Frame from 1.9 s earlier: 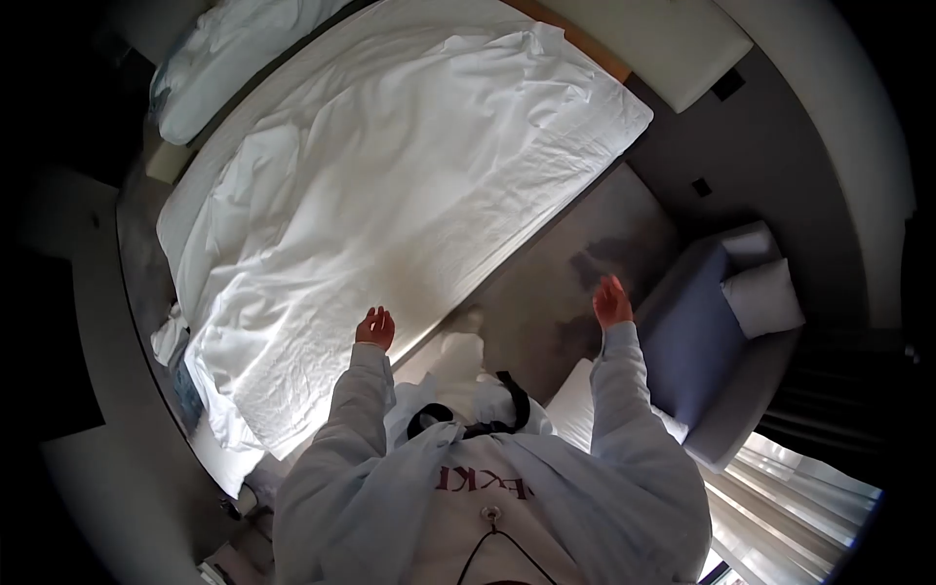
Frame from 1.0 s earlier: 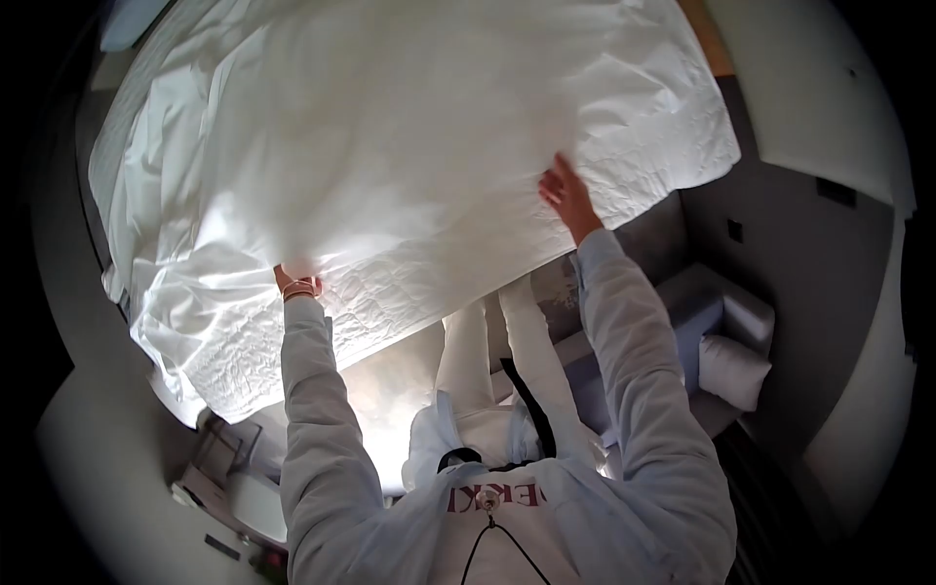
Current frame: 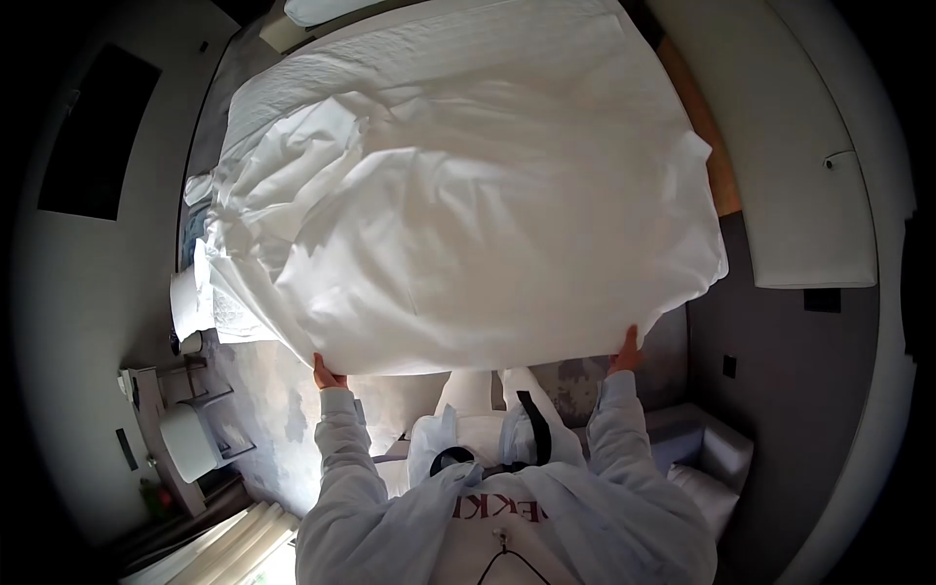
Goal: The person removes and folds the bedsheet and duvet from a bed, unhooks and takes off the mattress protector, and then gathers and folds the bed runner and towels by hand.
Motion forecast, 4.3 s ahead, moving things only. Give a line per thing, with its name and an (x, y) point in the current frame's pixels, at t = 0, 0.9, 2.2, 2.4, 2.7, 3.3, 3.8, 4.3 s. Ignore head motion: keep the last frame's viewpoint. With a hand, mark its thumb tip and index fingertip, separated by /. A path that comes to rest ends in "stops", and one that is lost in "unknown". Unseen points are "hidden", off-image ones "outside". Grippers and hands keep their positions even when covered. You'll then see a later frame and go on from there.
white bedsheet: (468, 234) (450, 193) (562, 182) (548, 183) (543, 190) (575, 204) (583, 204) (582, 211)
left hand: (314, 349)/(323, 342) (417, 214)/(397, 197) (561, 223)/(545, 195) (614, 228)/(601, 194) (662, 261)/(642, 253) (684, 247)/(675, 252) (701, 234)/(698, 238) (699, 244)/(692, 237)
right hand: (636, 319)/(627, 324) (580, 167)/(585, 167) (660, 215)/(648, 193) (670, 212)/(660, 188) (671, 213)/(664, 187) (688, 151)/(681, 143) (722, 238)/(717, 236) (704, 208)/(696, 207)

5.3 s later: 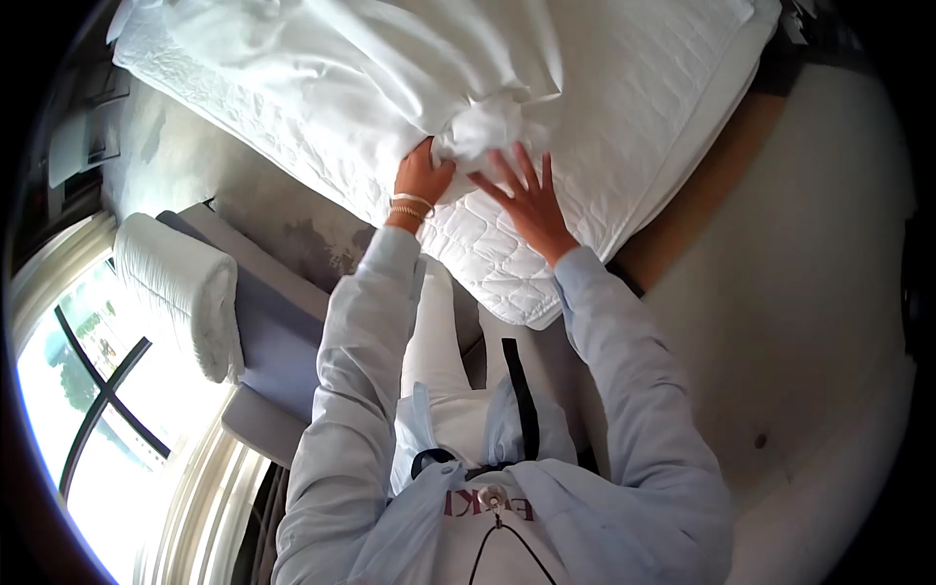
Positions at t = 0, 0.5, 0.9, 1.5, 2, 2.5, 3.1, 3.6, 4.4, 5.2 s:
white bedsheet: (417, 66) (395, 51) (364, 57) (374, 111) (298, 85) (252, 87) (250, 70) (247, 77) (215, 31) (213, 23)
left hand: (453, 164)/(442, 142) (435, 175)/(436, 151) (438, 243)/(437, 226) (423, 282)/(421, 268) (393, 290)/(398, 271) (304, 277)/(307, 248) (292, 173)/(302, 166) (295, 200)/(265, 158) (282, 151)/(280, 125) (255, 109)/(274, 96)
right hand: (517, 196)/(477, 173) (476, 146)/(463, 137) (486, 220)/(468, 207) (536, 161)/(562, 131) (424, 36)/(419, 7) (304, 156)/(306, 157) (279, 115)/(257, 111) (321, 127)/(280, 130) outside (220, 26)/(215, 11)

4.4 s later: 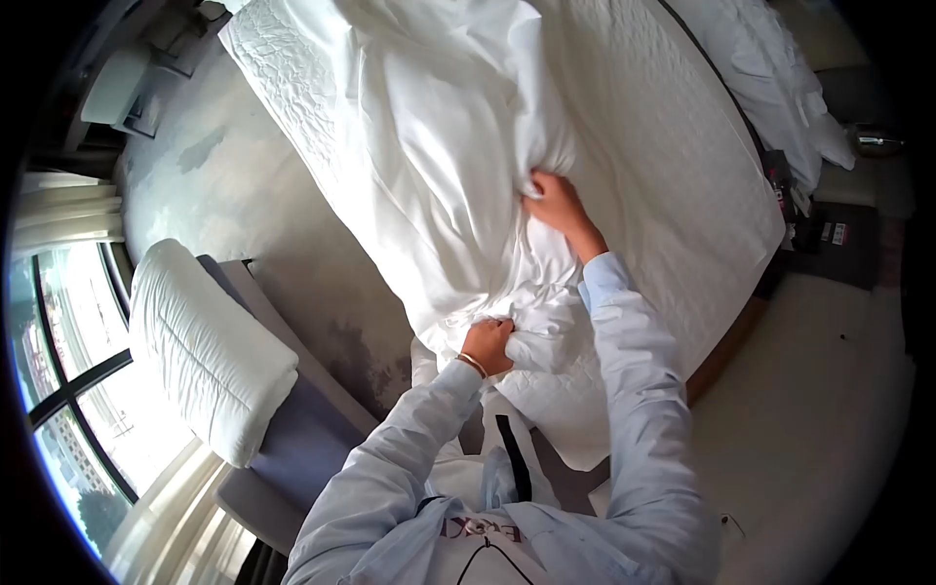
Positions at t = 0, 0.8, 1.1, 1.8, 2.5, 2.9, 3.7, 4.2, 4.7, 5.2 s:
white bedsheet: (461, 183) (452, 165) (472, 169) (454, 207) (449, 164) (454, 170) (467, 153) (476, 141) (470, 130) (465, 148)
left hand: (509, 355)/(511, 332) (497, 309)/(505, 299) (482, 307)/(502, 294) (458, 315)/(490, 277) (463, 305)/(473, 271) (454, 282)/(468, 235) (455, 194)/(436, 191) (472, 178)/(468, 165) (472, 240)/(494, 206) (466, 236)/(480, 201)
right hand: (526, 195)/(535, 187) (543, 247)/(542, 223) (536, 339)/(496, 317) (518, 310)/(492, 269) (504, 283)/(486, 237) (516, 279)/(485, 248) (527, 255)/(495, 224) (526, 246)/(493, 184) (526, 233)/(497, 173) (549, 110)/(567, 118)

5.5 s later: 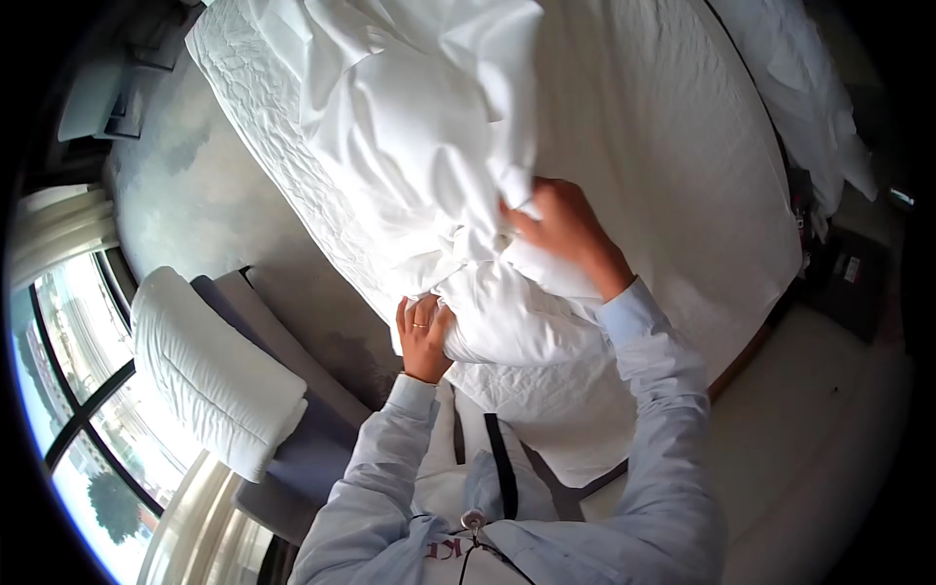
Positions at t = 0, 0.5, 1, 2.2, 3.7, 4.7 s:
white bedsheet: (461, 197) (437, 185) (472, 170) (372, 31) outside outside
left hand: (462, 334)/(450, 308) (446, 284)/(440, 249) (464, 241)/(469, 200) (342, 128)/(334, 64) (231, 28)/(241, 36) (270, 15)/outside
right hand: (512, 205)/(519, 193) (459, 155)/(460, 155) (524, 309)/(507, 263) (379, 123)/(376, 24) (246, 53)/(262, 61) outside

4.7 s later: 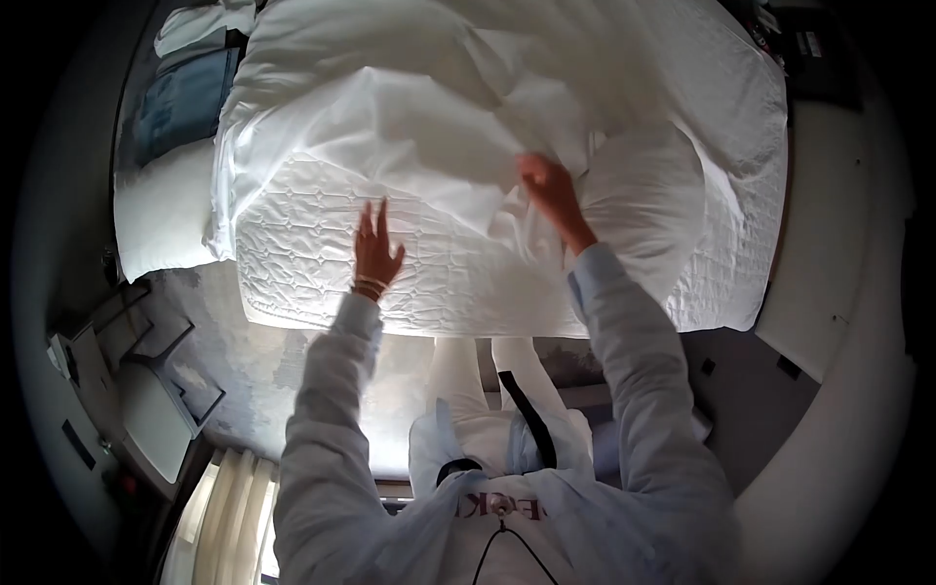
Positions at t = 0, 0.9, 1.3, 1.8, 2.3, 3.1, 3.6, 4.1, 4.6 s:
white bedsheet: (497, 154) (466, 144) (481, 150) (391, 123) (432, 161) (557, 200) (505, 187) (400, 158) (385, 168)
left hand: (400, 243)/(387, 200) (372, 271)/(371, 260) (328, 195)/(344, 190) (249, 181)/(267, 184) (206, 179)/(195, 172) (540, 260)/(559, 223) (458, 277)/(475, 267) (308, 171)/(306, 148) (247, 296)/(240, 293)
right hand: (526, 176)/(521, 158) (526, 84)/(524, 94) (508, 214)/(496, 191) (369, 145)/(368, 123) (407, 268)/(376, 252) (677, 268)/(665, 257) (578, 254)/(609, 224) (462, 234)/(507, 185) (473, 223)/(517, 195)

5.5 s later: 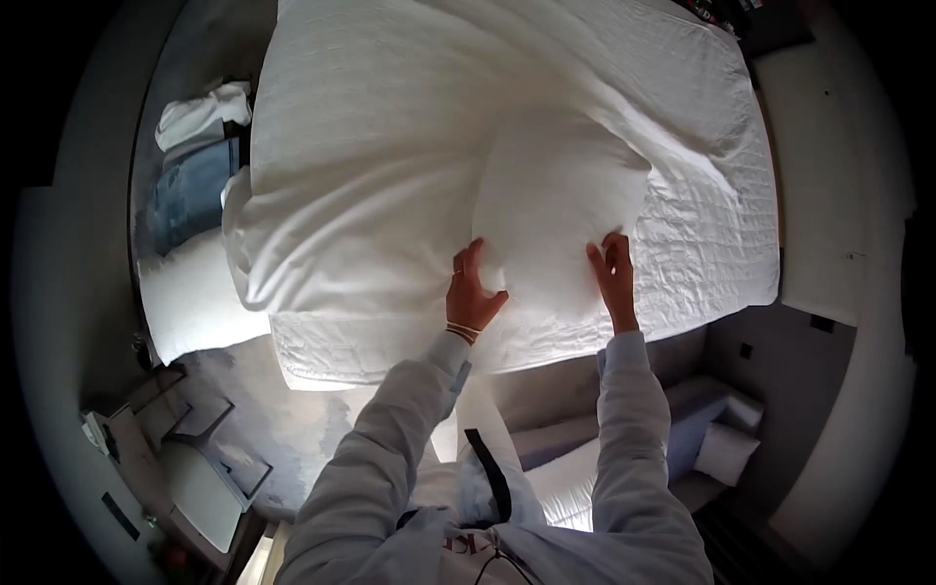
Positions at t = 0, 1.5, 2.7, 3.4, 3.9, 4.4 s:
white bedsheet: (505, 212) (403, 242) (279, 251) (295, 259) (358, 277) (461, 294)
left hand: (506, 292)/(482, 239) (336, 340)/(333, 332) (222, 278)/(239, 258) (228, 271)/(250, 264) (306, 308)/(318, 283) (407, 349)/(417, 343)
right hand: (589, 247)/(605, 246) (516, 220)/(516, 224) (359, 236)/(361, 237) (366, 256)/(368, 252) (401, 281)/(407, 262) (539, 324)/(557, 332)

